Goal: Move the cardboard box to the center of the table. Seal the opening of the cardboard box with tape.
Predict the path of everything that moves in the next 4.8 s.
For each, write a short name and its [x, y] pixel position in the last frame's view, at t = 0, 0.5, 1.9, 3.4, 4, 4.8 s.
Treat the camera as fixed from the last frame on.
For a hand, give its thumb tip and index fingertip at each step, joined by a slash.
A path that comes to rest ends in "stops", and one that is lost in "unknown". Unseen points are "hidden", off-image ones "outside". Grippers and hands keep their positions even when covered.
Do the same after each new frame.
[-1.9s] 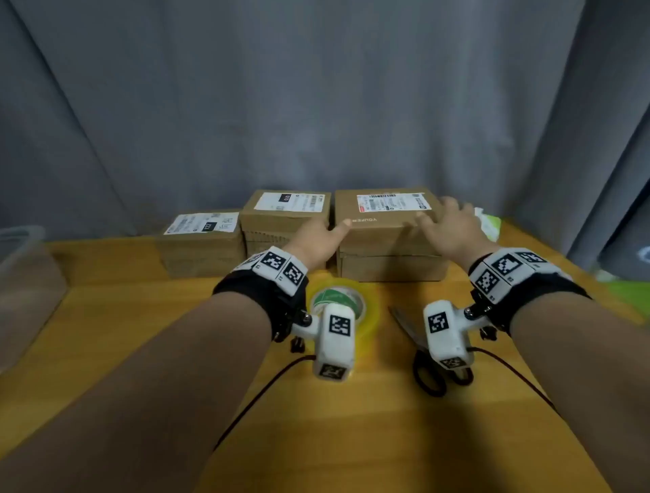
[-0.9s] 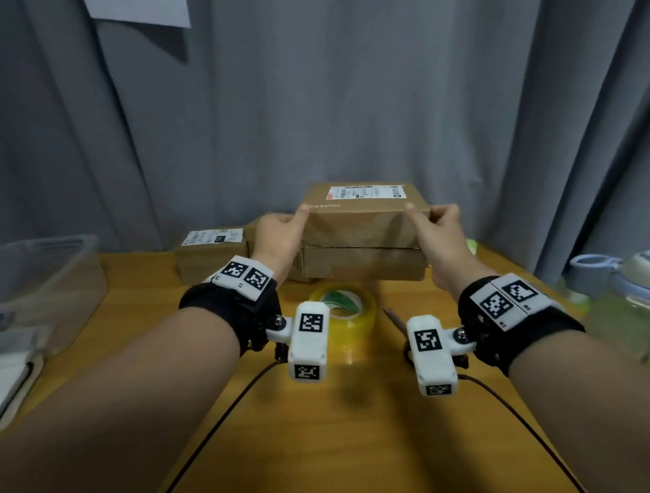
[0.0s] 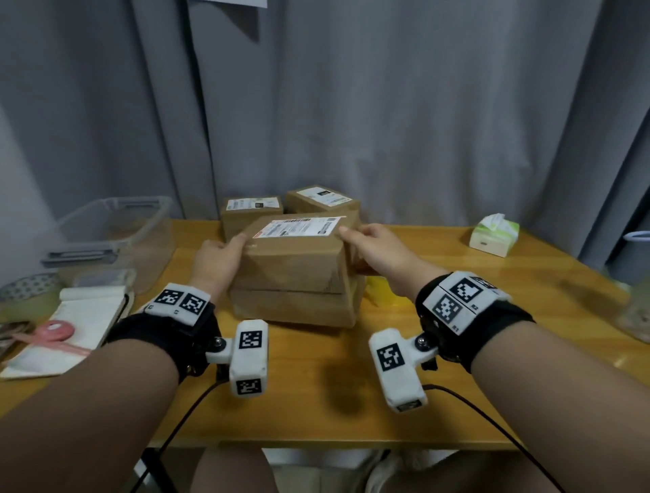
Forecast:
large cardboard box: [298, 269] [283, 272] [329, 250] [361, 268] [374, 267] [374, 270]
left hand: [243, 231]/[228, 245] [235, 232]/[233, 249] [287, 209]/[276, 213] [343, 246]/[347, 249] [344, 233]/[338, 247] [346, 241]/[348, 249]
right hand: [338, 222]/[343, 235] [330, 234]/[346, 241] [368, 217]/[369, 222] [371, 243]/[359, 229] [381, 242]/[367, 228] [413, 231]/[403, 208]

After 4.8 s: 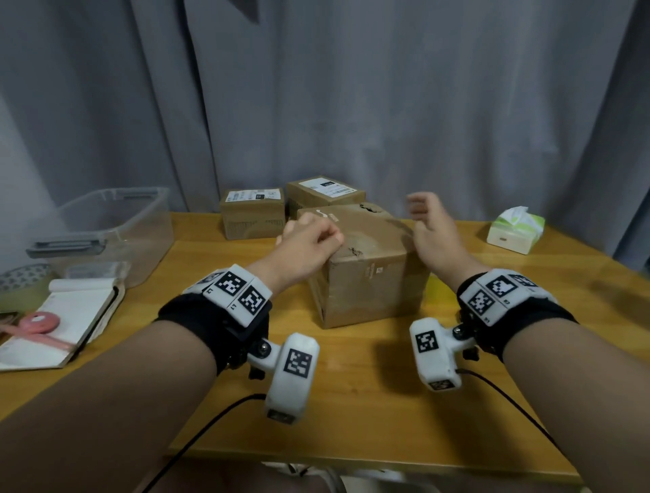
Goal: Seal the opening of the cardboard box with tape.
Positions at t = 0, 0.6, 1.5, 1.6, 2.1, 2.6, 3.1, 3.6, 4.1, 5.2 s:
large cardboard box: [368, 264] [362, 266] [382, 263] stops
yellowish roll of packing tape: [439, 293] [434, 274] [357, 187] [342, 183] [303, 227] [286, 263] [281, 275] [298, 286] [310, 295] [291, 272]
left hand: [341, 232]/[343, 241] [353, 254]/[351, 232] [362, 152]/[346, 174] [353, 145]/[329, 169] [326, 172]/[294, 201] [317, 210]/[286, 236] [251, 177]/[263, 203] [318, 226]/[333, 228] [342, 239]/[340, 241] [334, 221]/[322, 228]
right hand: [420, 223]/[408, 197] [430, 288]/[429, 279] [364, 166]/[351, 157] [358, 157]/[355, 140] [343, 190]/[355, 196] [351, 207]/[355, 215] [271, 197]/[281, 202] [322, 221]/[313, 178] [387, 213]/[387, 198] [368, 203]/[361, 225]

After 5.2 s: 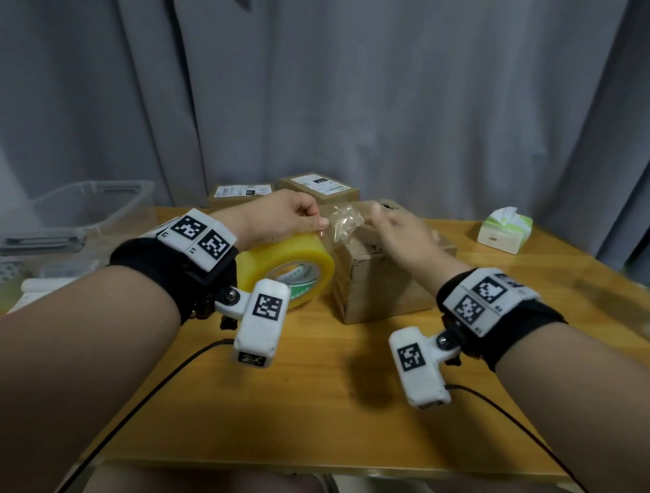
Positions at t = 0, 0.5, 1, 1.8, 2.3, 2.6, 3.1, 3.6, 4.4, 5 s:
yellowish roll of packing tape: [286, 272] [305, 274] [289, 278] [290, 282] [299, 274] [304, 275] [299, 291] [292, 284] [292, 282] [276, 271]
left hand: [331, 220]/[317, 227] [327, 217]/[320, 228] [327, 215]/[315, 230] [331, 230]/[323, 242] [346, 232]/[323, 238] [351, 236]/[325, 235] [330, 242]/[331, 252] [335, 228]/[325, 236] [335, 241]/[318, 247] [326, 231]/[314, 235]
right hand: [366, 203]/[357, 224] [322, 196]/[330, 207] [335, 159]/[352, 168] [371, 211]/[381, 227] [377, 209]/[402, 220] [377, 213]/[403, 223] [374, 191]/[394, 205] [384, 174]/[409, 187] [388, 216]/[399, 228] [384, 211]/[392, 222]

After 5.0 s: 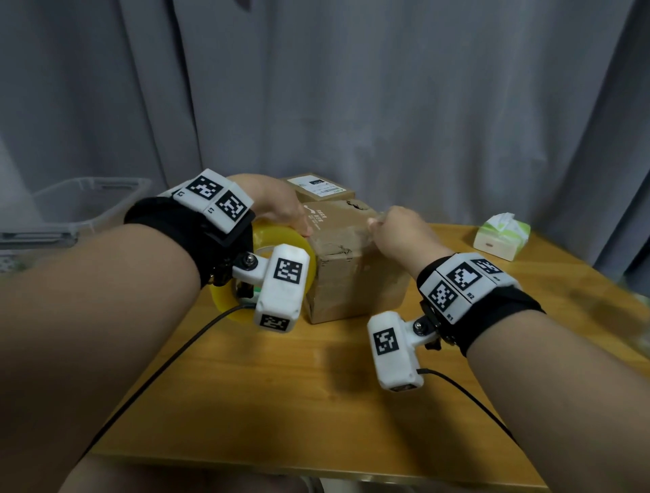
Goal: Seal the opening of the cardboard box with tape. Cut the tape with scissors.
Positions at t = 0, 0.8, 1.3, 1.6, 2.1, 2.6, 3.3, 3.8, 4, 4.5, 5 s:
large cardboard box: [352, 261] [352, 261] [352, 261] [352, 261] [352, 261] [349, 262] [357, 257] [365, 254] [374, 252] [378, 249] [373, 252]
yellowish roll of packing tape: [264, 271] [271, 286] [286, 285] [280, 286] [255, 297] [267, 298] [282, 293] [293, 294] [306, 289] [307, 290] [323, 291]
left hand: [314, 233]/[303, 237] [326, 246]/[303, 253] [332, 241]/[308, 245] [312, 272]/[298, 238] [297, 286]/[297, 260] [309, 284]/[306, 263] [316, 261]/[306, 269] [320, 255]/[318, 256] [327, 253]/[324, 250] [333, 254]/[323, 255] [353, 253]/[338, 266]
right hand: [374, 215]/[383, 226] [341, 247]/[348, 223] [334, 235]/[340, 219] [333, 236]/[341, 218] [336, 234]/[345, 217] [321, 244]/[336, 218] [321, 251]/[332, 218] [343, 246]/[348, 217] [348, 247]/[355, 215] [353, 235]/[356, 218] [461, 318]/[459, 308]

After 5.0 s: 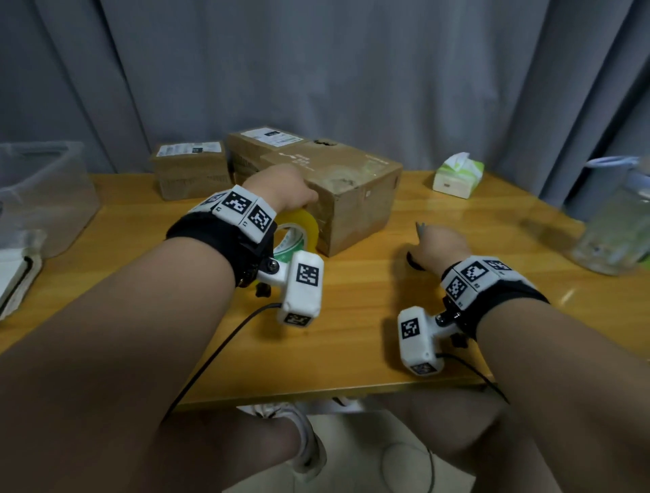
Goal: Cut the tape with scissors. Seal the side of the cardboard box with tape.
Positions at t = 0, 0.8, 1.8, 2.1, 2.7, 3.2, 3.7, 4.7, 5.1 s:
yellowish roll of packing tape: [287, 238] [273, 242] [270, 237] [268, 237] [258, 238] [261, 241] [257, 244] [252, 244] [247, 248]
black-handled scissors: [418, 249] [315, 159] [379, 249] [348, 249] [330, 248] [322, 238] [332, 240] [331, 278] [331, 278]
left hand: [314, 197]/[300, 211] [297, 194]/[293, 190] [299, 206]/[297, 210] [294, 203]/[290, 208] [284, 202]/[282, 207] [289, 204]/[280, 207] [282, 202]/[274, 211] [277, 199]/[272, 203] [277, 197]/[271, 200]
right hand: [423, 252]/[421, 244] [318, 173]/[321, 154] [354, 239]/[371, 266] [327, 237]/[340, 268] [306, 226]/[315, 259] [298, 228]/[317, 254] [306, 240]/[326, 252] [303, 173]/[310, 157] [305, 207]/[311, 159]

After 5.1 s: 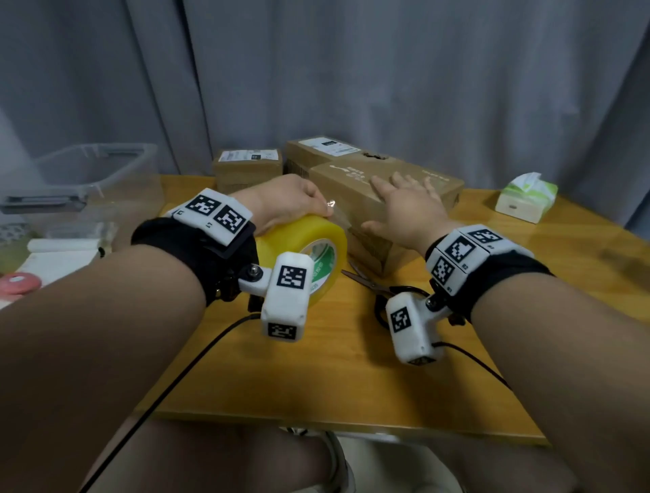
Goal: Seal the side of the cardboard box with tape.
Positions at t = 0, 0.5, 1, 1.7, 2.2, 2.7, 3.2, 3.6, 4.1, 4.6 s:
yellowish roll of packing tape: [302, 258] [327, 266] [393, 255] [478, 220] [453, 239] [452, 232] [452, 239] [453, 243] [456, 240] [473, 272]
left hand: [338, 209]/[331, 211] [338, 202]/[333, 203] [394, 179]/[393, 180] [436, 157]/[432, 168] [394, 162]/[384, 174] [386, 169]/[378, 183] [386, 182]/[376, 189] [396, 183]/[399, 182] [399, 188]/[397, 180] [420, 197]/[394, 190]
right hand: [362, 220]/[372, 171] [336, 210]/[348, 216] [394, 168]/[402, 176] [452, 135]/[461, 163] [433, 168]/[446, 191] [421, 177]/[441, 180] [429, 189]/[442, 195] [418, 193]/[435, 198] [438, 174]/[444, 197] [441, 209]/[453, 215]

